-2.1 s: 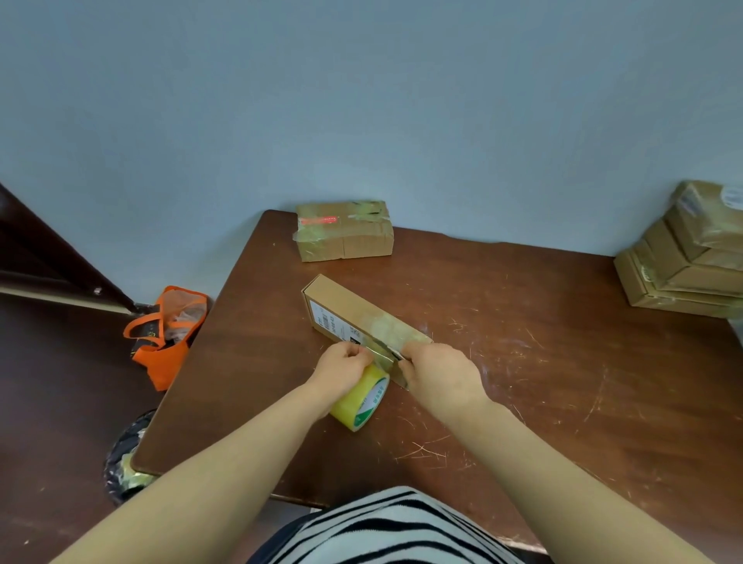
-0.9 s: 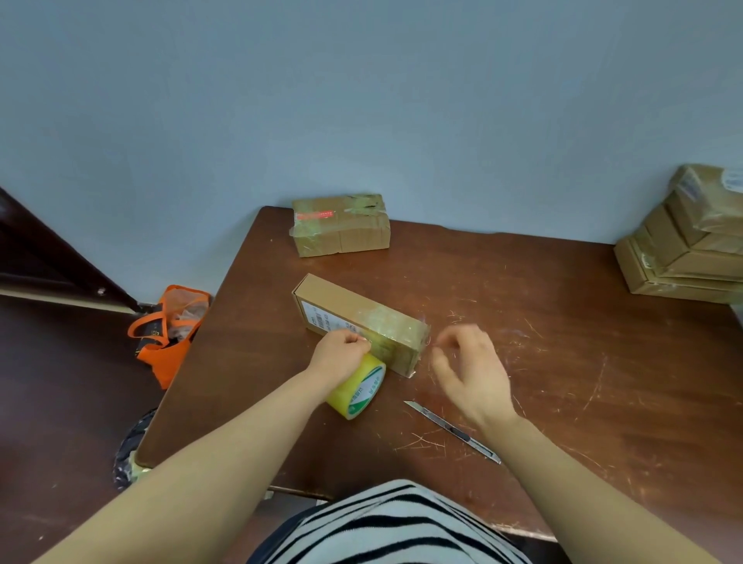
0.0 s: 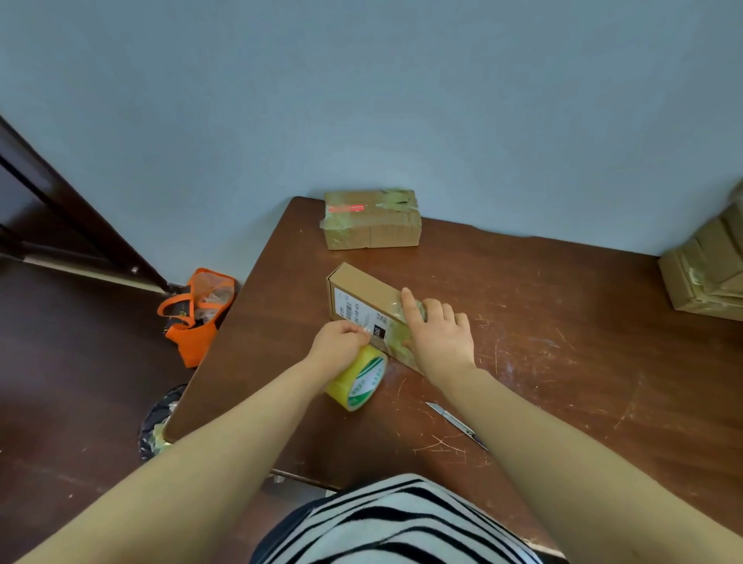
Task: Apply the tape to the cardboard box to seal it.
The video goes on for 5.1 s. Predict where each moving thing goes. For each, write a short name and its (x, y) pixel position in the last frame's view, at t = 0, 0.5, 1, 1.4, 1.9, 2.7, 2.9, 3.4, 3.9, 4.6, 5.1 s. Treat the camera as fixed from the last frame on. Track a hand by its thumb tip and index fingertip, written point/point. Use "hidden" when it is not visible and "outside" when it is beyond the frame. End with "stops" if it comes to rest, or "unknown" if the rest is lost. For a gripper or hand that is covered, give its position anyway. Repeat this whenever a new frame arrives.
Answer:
flat cardboard box with white shipping label: (383, 316) (379, 353) (365, 362) (365, 362) (358, 361) (356, 357) (354, 368) (338, 366) stops
yellowish roll of packing tape: (359, 379) (342, 359) (400, 322) (438, 330) (350, 308) (343, 347) (354, 346) (402, 336) (404, 388) (395, 390) (392, 390)
left hand: (368, 334)/(370, 339) (348, 315)/(348, 322) (399, 288)/(392, 291) (428, 290)/(429, 294) (338, 275)/(348, 279) (336, 311)/(347, 318) (347, 308)/(353, 313) (403, 308)/(401, 311) (407, 301)/(406, 310) (394, 319)/(388, 324) (408, 323)/(411, 328)
right hand: (415, 344)/(410, 282) (396, 336)/(402, 310) (392, 353)/(394, 354) (439, 320)/(437, 336) (389, 380)/(420, 366) (391, 366)/(416, 341) (393, 368)/(409, 347) (392, 345)/(390, 360) (416, 365)/(430, 357) (400, 363)/(415, 367) (398, 362)/(413, 365)

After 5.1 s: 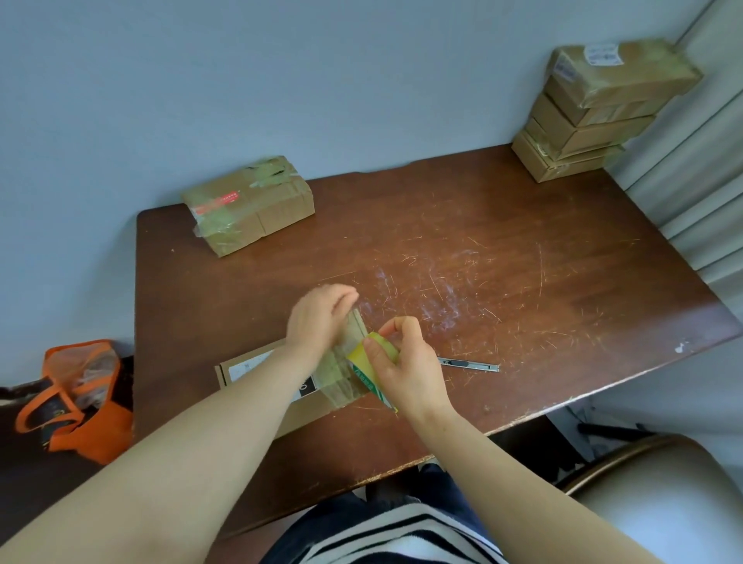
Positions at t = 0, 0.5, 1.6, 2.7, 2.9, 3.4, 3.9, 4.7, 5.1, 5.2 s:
flat cardboard box with white shipping label: (302, 374) (302, 374) (308, 384) (306, 375) (311, 388) (318, 396) (306, 410) (282, 363) (277, 356) (279, 355)
yellowish roll of packing tape: (375, 367) (372, 364) (426, 462) (416, 447) (416, 447) (427, 442) (419, 403) (363, 342) (322, 294) (321, 300)
left hand: (351, 294)/(354, 297) (351, 312)/(354, 299) (354, 405)/(353, 324) (382, 317)/(369, 290) (384, 342)/(368, 304) (380, 409)/(373, 348) (359, 380)/(351, 317) (322, 313)/(308, 269) (340, 366)/(287, 289) (338, 363)/(289, 289)
right hand: (367, 338)/(382, 333) (363, 332)/(379, 328) (390, 413)/(407, 445) (392, 404)/(380, 409) (391, 402)/(385, 411) (406, 405)/(397, 412) (400, 365)/(388, 343) (354, 317)/(357, 295) (320, 293)/(308, 261) (321, 308)/(304, 272)

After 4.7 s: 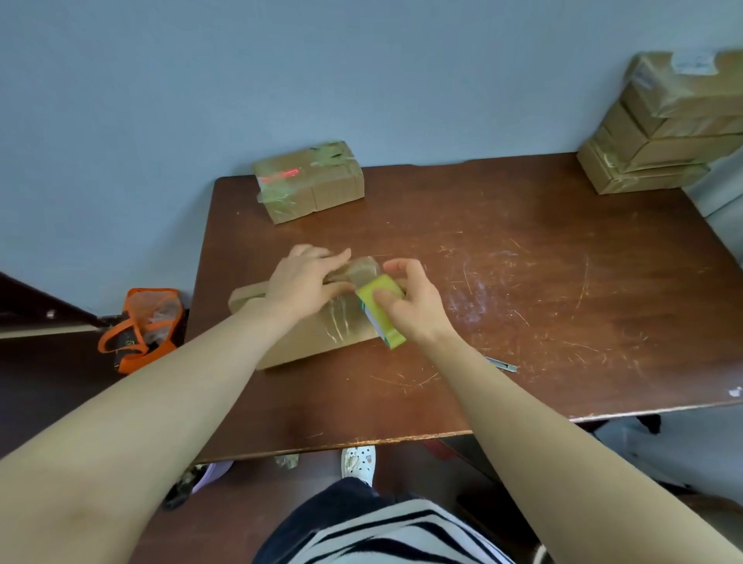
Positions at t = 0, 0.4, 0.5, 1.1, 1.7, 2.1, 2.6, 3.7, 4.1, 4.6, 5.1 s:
flat cardboard box with white shipping label: (308, 316) (305, 310) (306, 310) (312, 304) (308, 301) (305, 310) (300, 344) (318, 324) (321, 327) (325, 315) (323, 292)
yellowish roll of packing tape: (382, 310) (354, 264) (352, 269) (400, 375) (397, 366) (396, 366) (382, 331) (392, 381) (384, 422) (379, 414) (379, 394)
silver utility knife: (497, 363) (497, 363) (497, 363) (497, 363) (497, 363) (497, 363) (497, 363) (497, 363) (497, 363) (497, 363) (464, 349)
left hand: (351, 281)/(346, 240) (361, 336)/(326, 258) (360, 333)/(327, 259) (354, 336)/(346, 260) (387, 289)/(384, 292) (367, 361)/(373, 293) (359, 320)/(357, 269) (370, 370)/(349, 284) (360, 373)/(350, 285) (409, 329)/(394, 277) (407, 311)/(397, 279)
right hand: (377, 285)/(383, 268) (352, 261)/(347, 232) (351, 275)/(341, 241) (383, 332)/(377, 341) (387, 332)/(371, 340) (386, 330)/(371, 319) (372, 298)/(359, 288) (378, 334)/(375, 332) (374, 382)/(370, 365) (376, 394)/(371, 364) (483, 361)/(487, 334)

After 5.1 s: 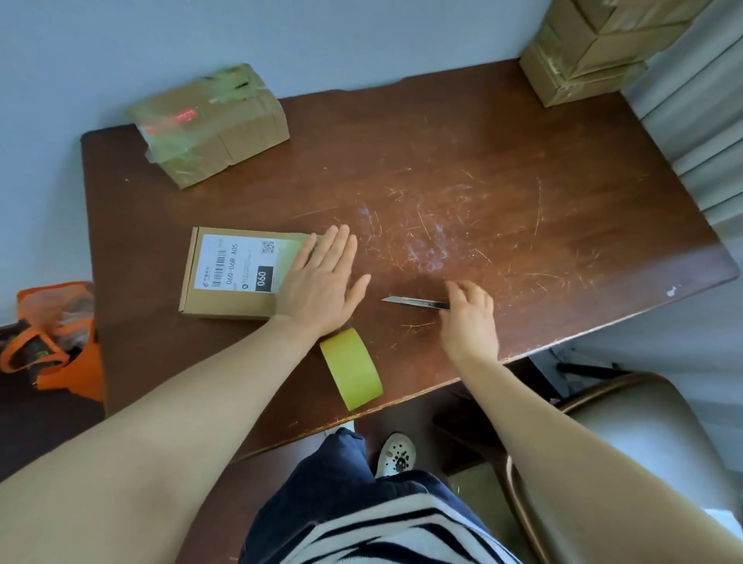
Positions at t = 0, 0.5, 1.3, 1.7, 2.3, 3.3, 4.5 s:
flat cardboard box with white shipping label: (262, 274) (262, 275) (269, 278) (277, 289) stops
yellowish roll of packing tape: (351, 369) (351, 369) (348, 402) (345, 394) (333, 397) (333, 390) (387, 228)
silver utility knife: (435, 305) (386, 254) (302, 268) (348, 305) (362, 317) (411, 305) (417, 300)
left hand: (366, 273)/(348, 236) (322, 252)/(325, 244) (343, 358)/(344, 363) (327, 349)/(343, 357) (318, 353)/(335, 361) (322, 339)/(341, 351) (400, 177)/(370, 163)
right hand: (453, 309)/(452, 279) (386, 283)/(385, 273) (315, 303)/(322, 282) (357, 297)/(368, 312) (363, 310)/(383, 315) (416, 305)/(416, 297) (400, 166)/(393, 168)

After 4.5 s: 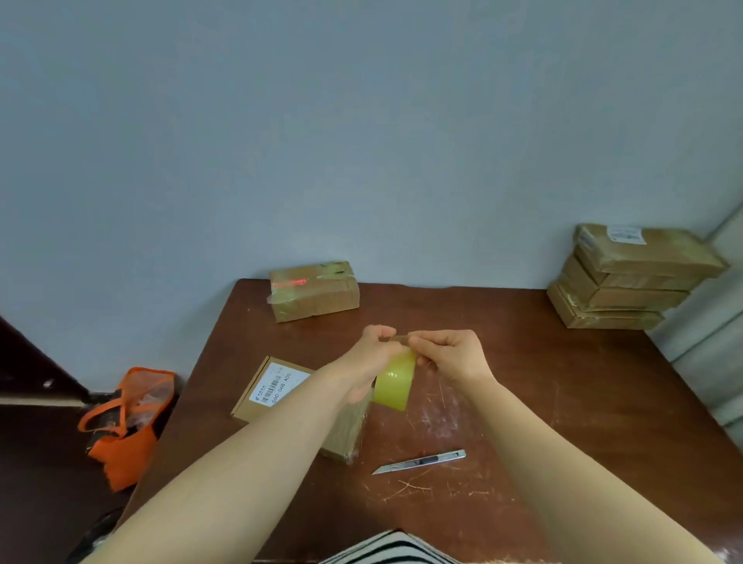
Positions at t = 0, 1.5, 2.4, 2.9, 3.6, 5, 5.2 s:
flat cardboard box with white shipping label: (302, 405) (302, 405) (302, 405) (298, 395) (326, 352) (319, 389) (316, 392)
yellowish roll of packing tape: (395, 378) (408, 351) (375, 340) (366, 338) hidden (384, 349) (384, 349)
left hand: (410, 346)/(396, 333) (416, 314)/(411, 298) (313, 336)/(304, 303) (303, 457)/(343, 364) (325, 324)/(300, 306) (319, 338)/(311, 359) (319, 341)/(311, 364)
right hand: (411, 339)/(407, 339) (418, 312)/(416, 318) (370, 349)/(375, 354) (375, 351)/(373, 334) (343, 367)/(342, 322) (330, 315)/(329, 341) (326, 320)/(329, 322)

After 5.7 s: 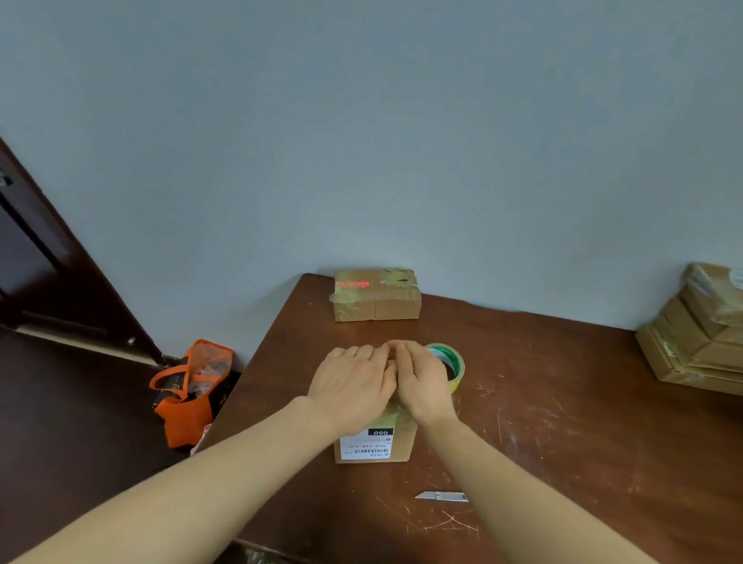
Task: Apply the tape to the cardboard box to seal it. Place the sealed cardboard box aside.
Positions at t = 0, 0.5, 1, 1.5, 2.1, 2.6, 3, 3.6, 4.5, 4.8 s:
flat cardboard box with white shipping label: (376, 419) (400, 381) (469, 347) (648, 382) outside outside outside (710, 411) hidden hidden
cardboard box with red tape strip: (376, 294) (376, 294) (376, 294) (376, 294) (376, 294) (376, 294) (376, 294) (376, 294) (374, 295) (344, 326)
left hand: (391, 358)/(389, 335) (341, 290)/(352, 336) (436, 302)/(425, 327) (584, 348)/(578, 358) (662, 410)/(661, 408) (704, 424)/(714, 421) (702, 417)/(668, 389) (400, 367)/(383, 352) (342, 301)/(320, 293) (308, 311)/(296, 325)
right hand: (399, 350)/(385, 341) (447, 351)/(477, 341) (528, 364)/(530, 372) (708, 427)/(708, 424) outside outside outside (490, 369)/(479, 361) (415, 294)/(410, 292) (383, 316)/(391, 306)

